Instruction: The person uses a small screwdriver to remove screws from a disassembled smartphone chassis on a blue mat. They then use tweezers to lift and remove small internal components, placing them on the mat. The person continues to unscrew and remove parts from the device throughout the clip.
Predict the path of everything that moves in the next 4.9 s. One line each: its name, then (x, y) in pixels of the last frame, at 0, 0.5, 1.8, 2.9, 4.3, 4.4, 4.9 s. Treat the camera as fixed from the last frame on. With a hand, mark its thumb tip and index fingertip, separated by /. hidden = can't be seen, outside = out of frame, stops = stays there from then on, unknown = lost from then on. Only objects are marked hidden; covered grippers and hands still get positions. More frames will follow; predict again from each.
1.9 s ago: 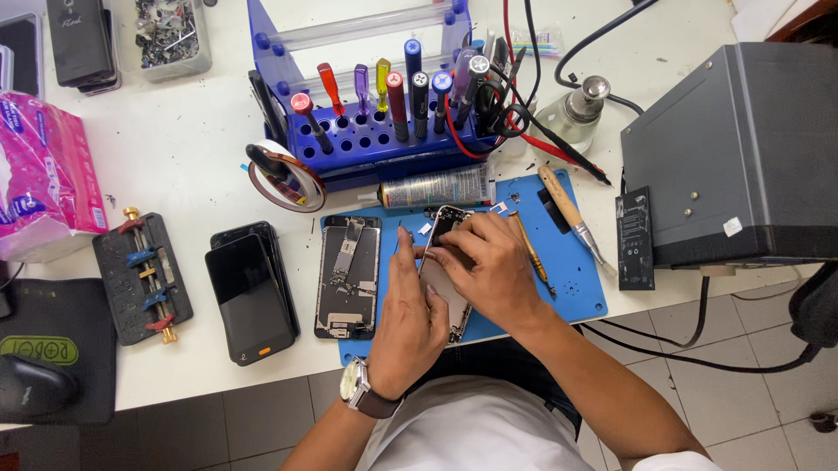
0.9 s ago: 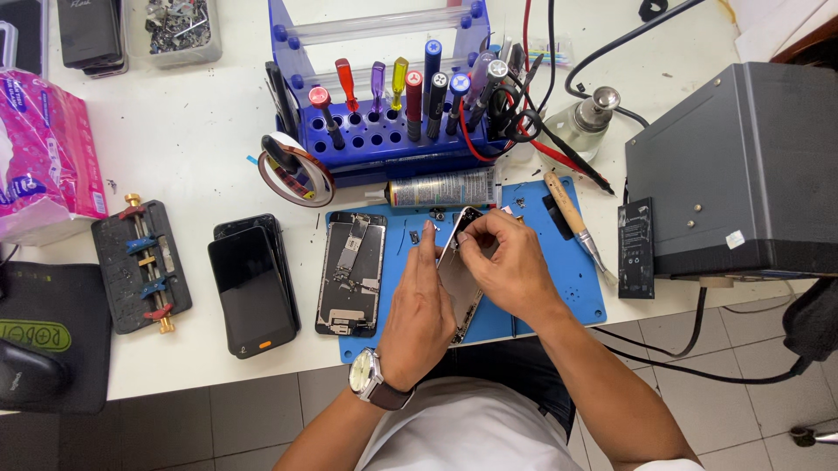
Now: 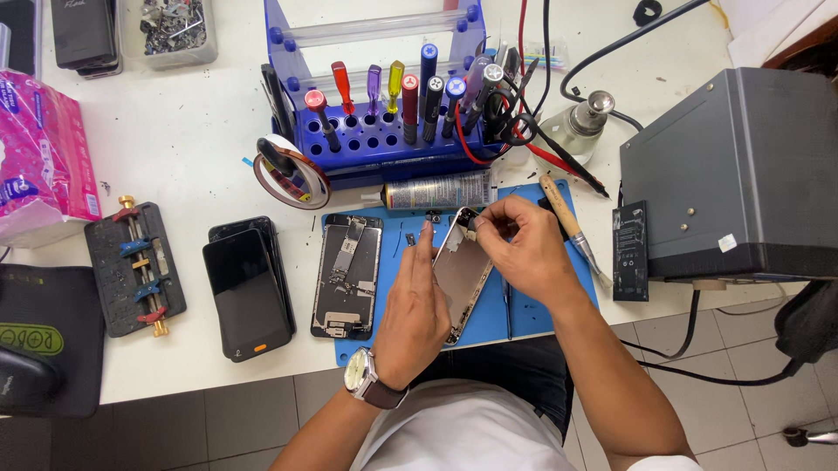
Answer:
small black flex component with gold tab: (467, 221) (468, 222) (471, 223) (488, 220) stops
right hand: (481, 222)/(480, 228) (467, 236)/(471, 229) (479, 232)/(481, 240) (507, 222)/(497, 226) (510, 238)/(509, 231) (510, 237)/(508, 230) (514, 235)/(506, 220)

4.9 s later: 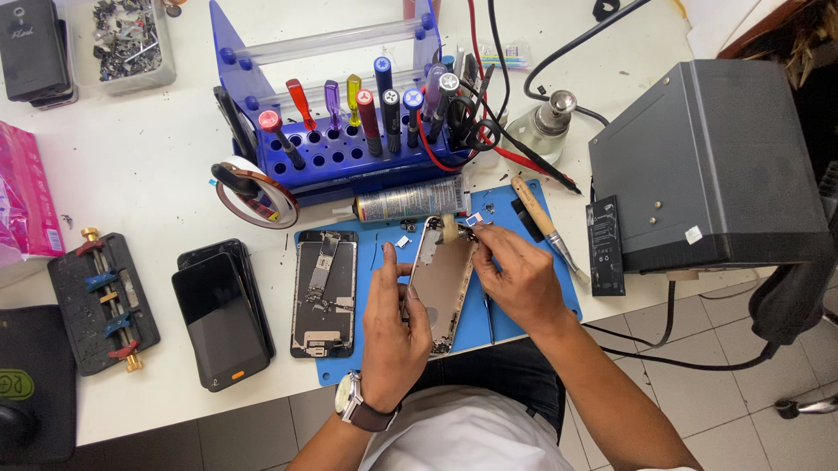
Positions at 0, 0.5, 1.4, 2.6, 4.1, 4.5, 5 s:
rose-gold phone chassis: (440, 284) (435, 285) (424, 315) (428, 310) (453, 252) stops
small black flex component with gold tab: (456, 230) (448, 227) (435, 228) (426, 219) stops
left hand: (407, 296)/(386, 243) (402, 294)/(378, 239) (393, 307)/(392, 260) (394, 304)/(386, 250) (436, 310)/(379, 231) (424, 307)/(365, 226) (424, 293)/(357, 218)
right hand: (483, 242)/(474, 228) (469, 242)/(469, 238) (474, 225)/(469, 226) (463, 219)/(457, 215) (501, 240)/(507, 204) (514, 262)/(530, 207) (515, 265)/(541, 204)

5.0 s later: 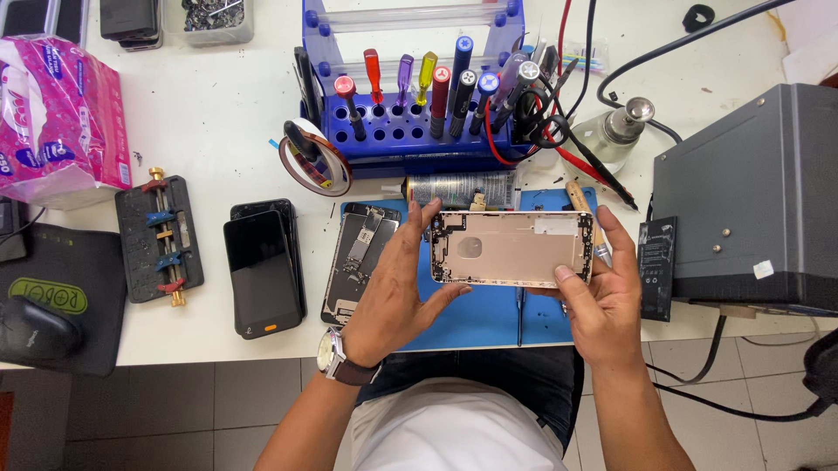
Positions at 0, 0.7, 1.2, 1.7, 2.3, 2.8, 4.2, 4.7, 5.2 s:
rose-gold phone chassis: (511, 249) (517, 255) (511, 255) (503, 254) (488, 259) (467, 268) (471, 308) (497, 303) (501, 306)
small gold screwdriver: (545, 252) (545, 252) (545, 252) (545, 252) (545, 252) (545, 252) (567, 248) (579, 233) (537, 274)
left hand: (468, 284)/(418, 198) (472, 297)/(451, 235) (470, 298)/(431, 210) (460, 297)/(438, 225) (459, 311)/(437, 236) (449, 318)/(408, 246) (449, 347)/(423, 269) (467, 341)/(445, 280) (481, 350)/(453, 289)
right hand: (563, 272)/(602, 214) (570, 276)/(599, 217) (574, 267)/(582, 217) (553, 266)/(581, 212) (553, 248)/(562, 208) (542, 266)/(557, 247) (551, 266)/(562, 247) (578, 249)/(572, 226) (522, 281)/(544, 265)

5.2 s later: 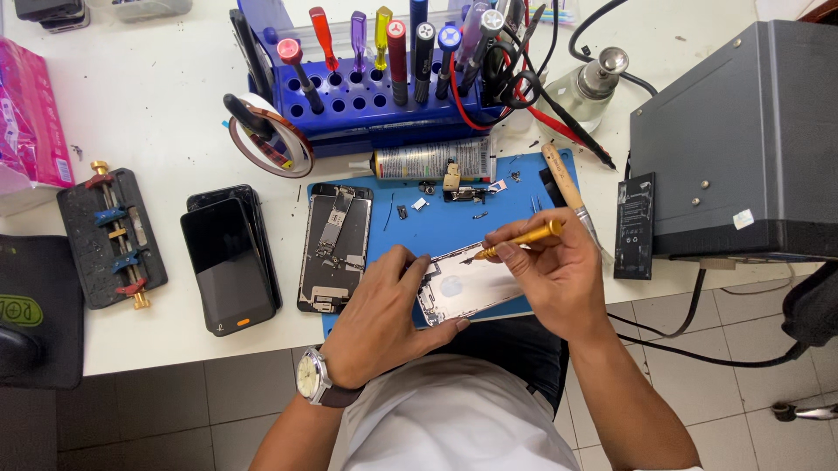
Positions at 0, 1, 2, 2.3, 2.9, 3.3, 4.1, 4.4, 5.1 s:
rose-gold phone chassis: (482, 279) (492, 265) stops
small gold screwdriver: (516, 242) (500, 269) (506, 267) (509, 267) (510, 271) (500, 275) (471, 287) (471, 286) (457, 281)
left hand: (464, 325)/(431, 265) (470, 312)/(437, 255) (467, 331)/(437, 245) (464, 327)/(438, 242) (464, 324)/(438, 251) (465, 318)/(432, 239) (464, 314)/(420, 219) (463, 315)/(418, 217) (459, 323)/(413, 205)
right hand: (501, 250)/(522, 233) (483, 266)/(504, 264) (494, 267)/(518, 272) (497, 266)/(521, 270) (497, 270)/(524, 274) (487, 274)/(511, 277) (459, 283)/(470, 291) (457, 284)/(468, 292) (454, 293)/(466, 294)

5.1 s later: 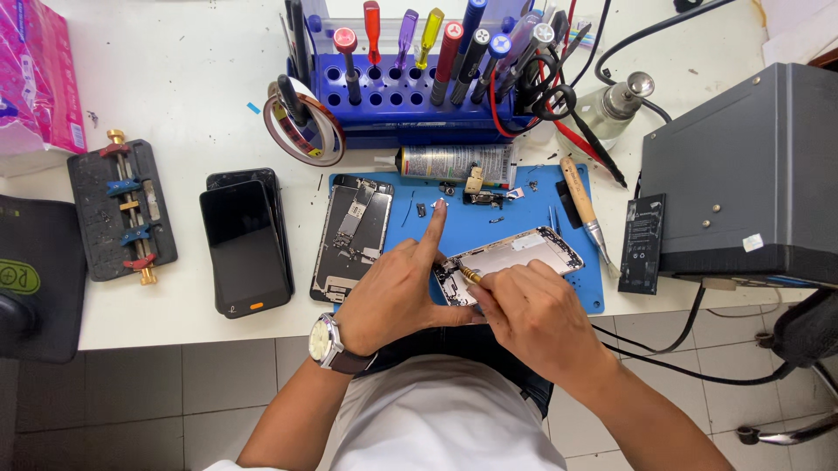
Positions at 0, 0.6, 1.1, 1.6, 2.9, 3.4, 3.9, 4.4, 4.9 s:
small gold screwdriver: (478, 280) (471, 280) (469, 279) (467, 278) (469, 275) (469, 274) (477, 277) (497, 275) (515, 257)
left hand: (475, 322)/(438, 203) (475, 318)/(442, 198) (474, 319)/(442, 197) (481, 317)/(441, 194) (478, 325)/(444, 200) (478, 329)/(443, 202) (479, 328)/(442, 202) (477, 331)/(445, 207) (476, 342)/(449, 226)
right hand: (475, 292)/(485, 293) (475, 288)/(486, 299) (477, 290)/(470, 287) (468, 296)/(472, 281) (475, 290)/(472, 289) (477, 292)/(476, 288) (478, 288)/(480, 285) (499, 284)/(500, 280) (519, 258)/(520, 259)

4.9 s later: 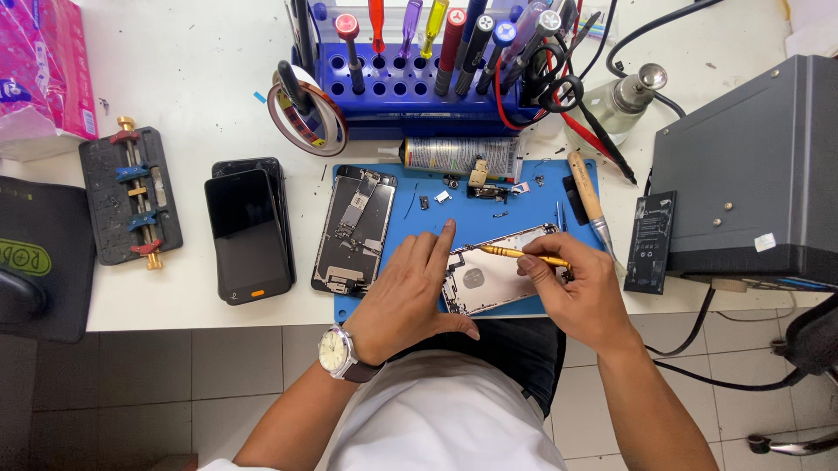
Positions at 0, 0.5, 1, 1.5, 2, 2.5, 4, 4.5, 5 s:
small gold screwdriver: (519, 254) (524, 250) (523, 249) (520, 246) (522, 243) (522, 240) (526, 225) (528, 265) (512, 269)
left hand: (477, 339)/(453, 221) (475, 332)/(453, 223) (457, 253)/(460, 236) (455, 245)/(458, 242) (453, 243)/(456, 242) (448, 238)/(450, 240) (464, 285)/(447, 221) (470, 318)/(462, 232) (471, 316)/(457, 230)
right hand: (523, 255)/(524, 256) (529, 247)/(529, 253) (530, 245)/(529, 251) (524, 244)/(522, 249) (525, 241)/(524, 246) (525, 237)/(526, 243) (535, 225)/(538, 232) (526, 263)/(533, 266) (511, 272)/(517, 277)

